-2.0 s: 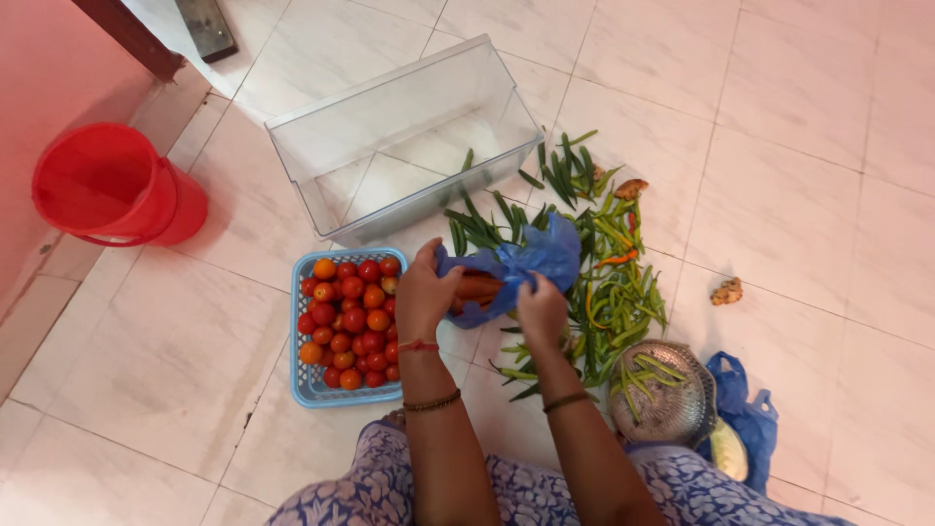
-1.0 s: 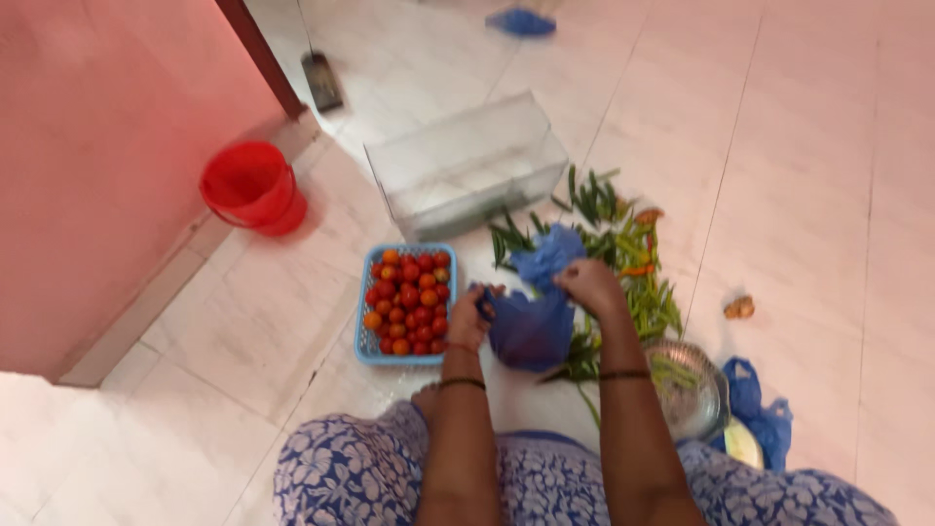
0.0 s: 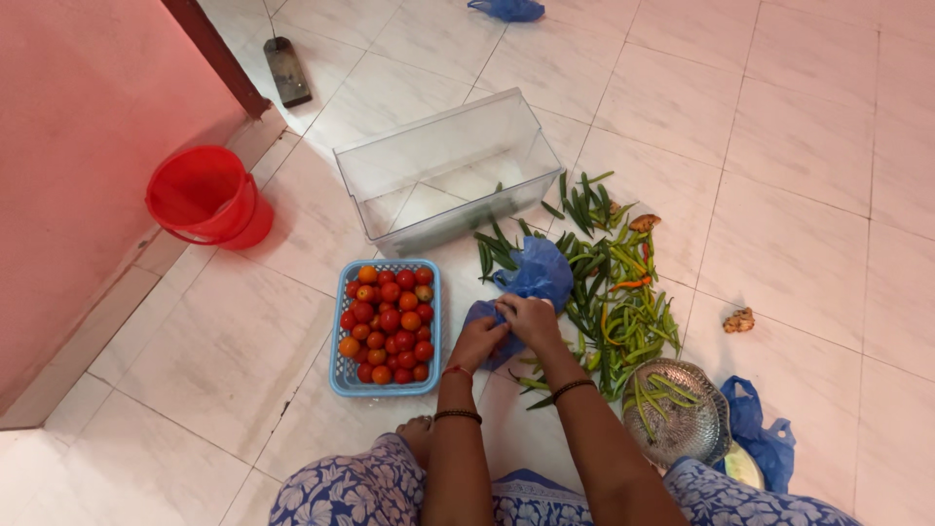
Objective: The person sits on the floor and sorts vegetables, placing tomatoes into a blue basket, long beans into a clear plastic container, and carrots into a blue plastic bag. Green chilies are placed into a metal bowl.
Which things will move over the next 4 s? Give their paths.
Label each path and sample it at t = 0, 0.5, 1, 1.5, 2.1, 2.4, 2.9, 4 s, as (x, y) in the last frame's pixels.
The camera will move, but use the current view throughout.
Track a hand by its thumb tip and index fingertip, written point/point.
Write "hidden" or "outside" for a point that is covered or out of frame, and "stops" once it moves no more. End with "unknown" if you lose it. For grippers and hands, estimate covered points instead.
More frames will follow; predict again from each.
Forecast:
blue plastic bag of carrots: (492, 332) (488, 325) (486, 324) (490, 313) (487, 311) (479, 303) stops
left hand: (508, 326)/(501, 331) (492, 320)/(488, 327) (496, 304)/(500, 313) (469, 321)/(467, 320) (468, 314)/(472, 316) (487, 315)/(490, 300) (490, 288)/(489, 291) (476, 289)/(477, 284)
right hand: (497, 305)/(498, 302) (498, 297)/(497, 286) (505, 316)/(503, 323) (550, 300)/(541, 297) (534, 305)/(526, 308) (501, 308)/(495, 309) (498, 268)/(485, 268) (487, 297)/(482, 308)

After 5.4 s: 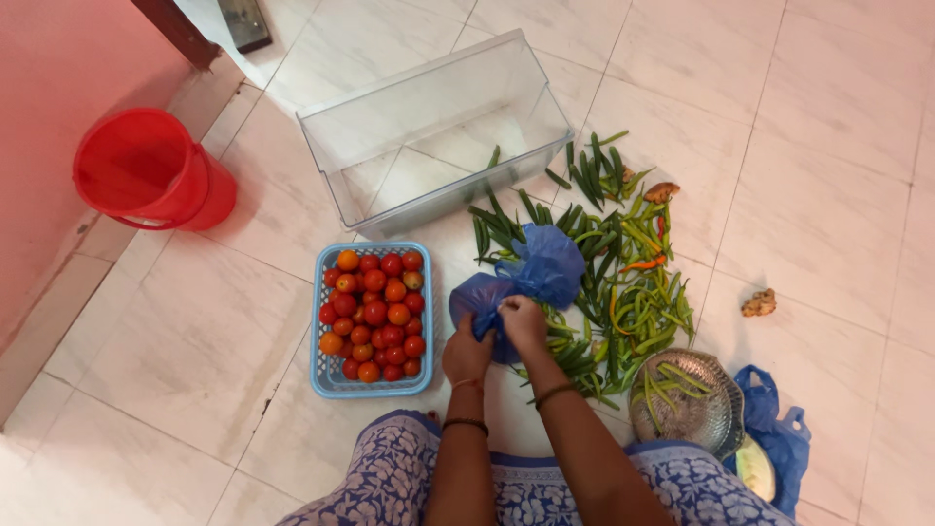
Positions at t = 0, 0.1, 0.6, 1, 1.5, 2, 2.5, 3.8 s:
blue plastic bag of carrots: (485, 311) (479, 308) (482, 308) (490, 311) (484, 196) (392, 129) (387, 156) (377, 203)
empty blue plastic bag: (546, 263) (546, 263) (546, 263) (546, 263) (546, 263) (546, 263) (546, 263) (506, 245)
clear plastic container: (434, 133) (434, 133) (434, 133) (434, 133) (434, 133) (432, 130) (443, 128) (438, 154)
left hand: (494, 332)/(472, 316) (487, 333)/(471, 316) (466, 328)/(458, 316) (455, 316)/(444, 312) (409, 238)/(412, 240) (382, 201)/(396, 221) (399, 215)/(398, 212) (402, 222)/(390, 239)
right hand: (501, 309)/(505, 306) (495, 324)/(497, 300) (497, 322)/(491, 311) (508, 315)/(508, 301) (509, 191)/(518, 174) (407, 129)/(417, 116) (398, 158)/(401, 149) (514, 238)/(541, 212)

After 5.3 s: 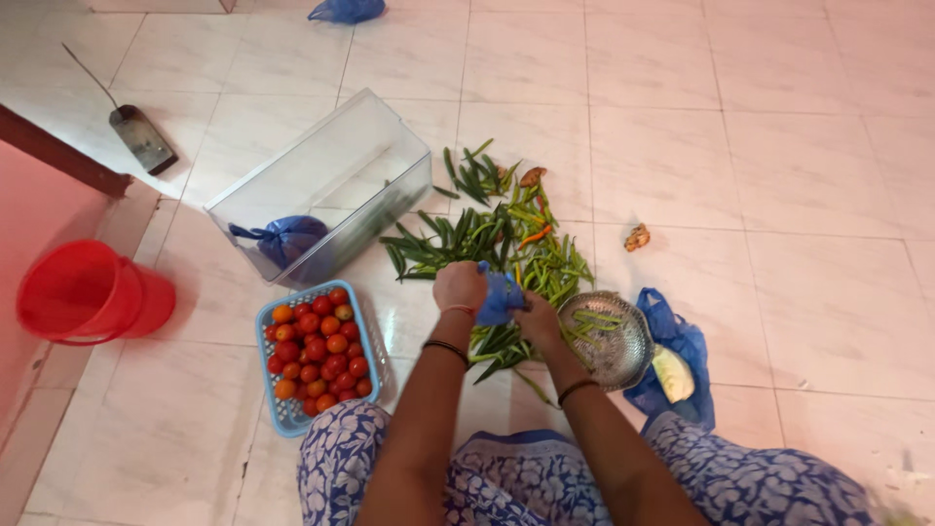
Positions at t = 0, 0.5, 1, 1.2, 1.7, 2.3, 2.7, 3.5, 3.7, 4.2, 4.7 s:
empty blue plastic bag: (498, 297) (500, 271) (509, 258) (505, 257) (436, 237) (417, 257) (393, 276) stops
perforated metal bowl: (605, 340) (605, 340) (605, 340) (605, 340) (605, 340) (605, 340) (605, 340) (605, 340) (590, 308) (606, 291) (568, 247)
bunch of light green chilies: (593, 324) (593, 324) (593, 324) (593, 324) (593, 324) (593, 324) (593, 324) (593, 324) (568, 306) (583, 298) (561, 256)
left hand: (480, 269)/(476, 271) (484, 242)/(485, 230) (482, 241)/(480, 226) (463, 244)/(468, 236) (445, 242)/(454, 220) (441, 272)/(437, 243) (445, 280)/(444, 268) (477, 305)/(472, 297) (478, 305)/(472, 297) (499, 334)/(497, 322) (531, 457)/(528, 437)
right hand: (510, 308)/(512, 300) (533, 279)/(525, 283) (543, 272)/(545, 262) (541, 260)/(543, 258) (504, 311)/(505, 302) (519, 329)/(502, 306) (530, 286)/(544, 276) (550, 284)/(564, 281) (607, 337)/(623, 340) (633, 318)/(646, 326) (599, 276)/(613, 247)

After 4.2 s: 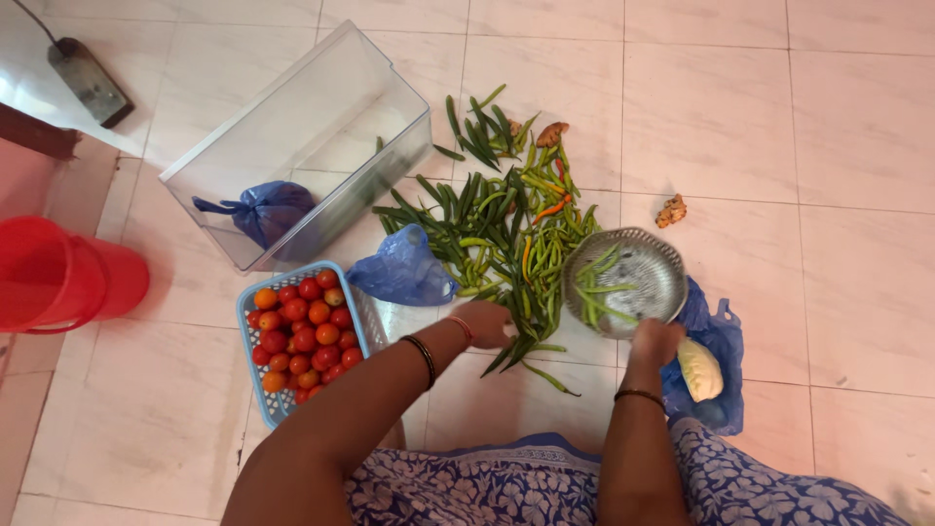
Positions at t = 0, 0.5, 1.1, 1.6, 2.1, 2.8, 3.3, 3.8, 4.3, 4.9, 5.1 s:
perforated metal bowl: (625, 282) (587, 242) (532, 236) (482, 242) (455, 245) (483, 256) (484, 266) (489, 273) (481, 261) stops
bunch of light green chilies: (599, 288) (578, 252) hidden hidden hidden hidden hidden hidden hidden hidden hidden
handful of dark green okra: hidden hidden hidden hidden hidden (588, 281) (586, 292) (584, 303) (582, 313) hidden hidden
left hand: (508, 345)/(505, 327) (543, 482)/(539, 454) (479, 306)/(477, 301) (445, 272)/(442, 262) (433, 278)/(429, 271) (456, 287)/(450, 277) (458, 295)/(453, 287) stops
right hand: (656, 317)/(670, 325) (623, 281)/(642, 248) (578, 273)/(581, 236) (547, 270)/(534, 267) (528, 312)/(545, 302) (582, 295)/(607, 277) (548, 327)/(542, 330) (519, 328)/(525, 343) (567, 312)/(573, 312) (514, 337)/(529, 338) (540, 321)/(544, 332)

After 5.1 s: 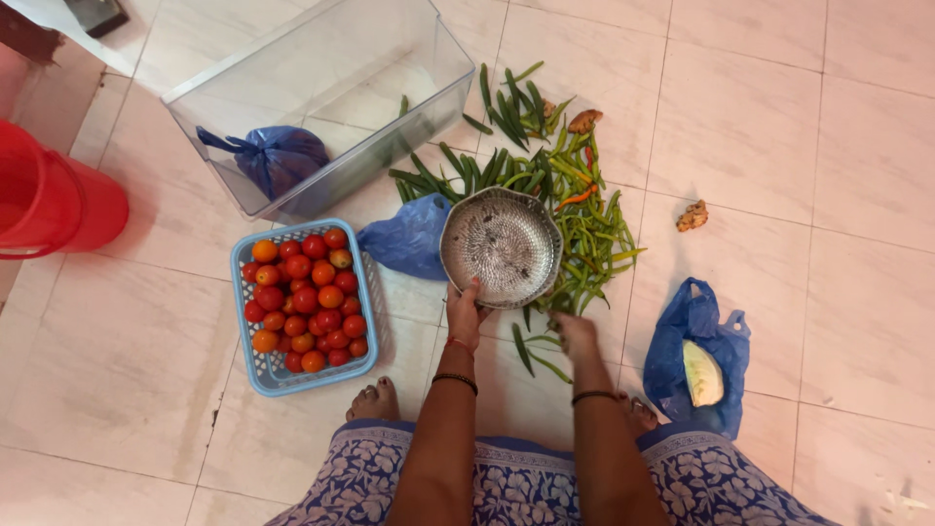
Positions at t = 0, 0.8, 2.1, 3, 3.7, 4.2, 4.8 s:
perforated metal bowl: (501, 247) (499, 251) (434, 241) (464, 257) stops
handful of dark green okra: hidden (477, 250) (416, 259) (443, 272) stops
dark green okra pod: hidden hidden hidden (532, 258) (470, 249) stops
dark green okra pod: hidden hidden hidden (538, 300) (539, 301) (551, 301) (455, 259)
left hand: (475, 281)/(467, 270) (465, 282)/(460, 266) (405, 274)/(401, 265) (433, 286)/(429, 276) (428, 283)/(427, 271) (429, 288)/(425, 276) (432, 292)/(430, 279)
right hand: (552, 311)/(553, 322) (478, 262)/(486, 243) (522, 281)/(519, 268) (531, 252)/(533, 247) (538, 298)/(552, 305) (550, 283)/(549, 292) (535, 271)/(531, 269)

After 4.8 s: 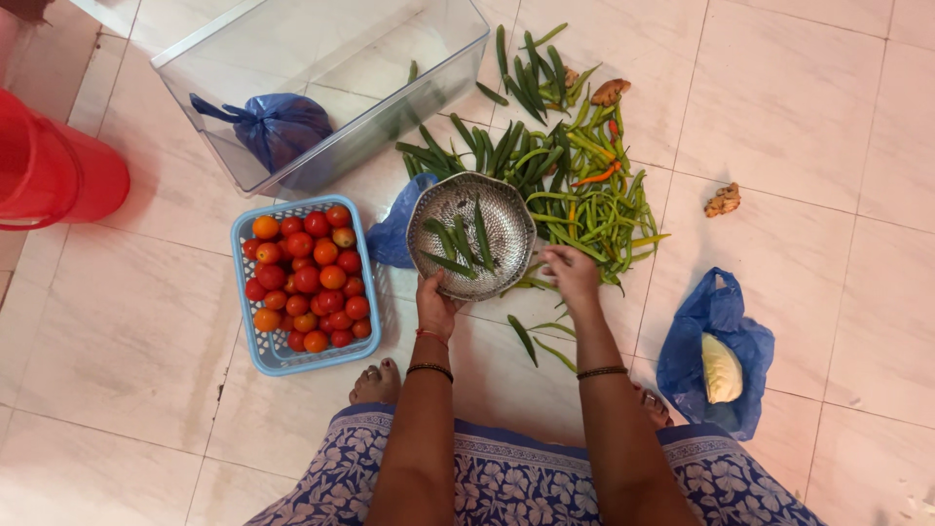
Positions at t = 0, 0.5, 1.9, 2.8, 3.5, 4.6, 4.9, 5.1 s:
perforated metal bowl: (470, 235) (463, 237) (462, 235) (474, 242) (475, 244) (385, 218) stops
handful of dark green okra: (449, 248) (440, 250) (439, 250) (453, 256) (453, 256) (372, 237) stops
dark green okra pod: (482, 235) (475, 235) (475, 235) (489, 244) (488, 246) (400, 212) stops
dark green okra pod: (522, 339) (522, 339) (518, 334) (478, 248) (479, 250) hidden hidden hidden
left hand: (438, 272)/(436, 258) (432, 274)/(427, 258) (431, 276)/(428, 259) (444, 279)/(439, 261) (443, 282)/(436, 263) (370, 271)/(371, 254) stops
right hand: (548, 254)/(544, 250) (572, 280)/(572, 263) (506, 342)/(525, 327) (521, 239)/(520, 225) (502, 235)/(510, 224) (444, 199)/(430, 173) (469, 213)/(448, 167) (488, 210)/(488, 171)

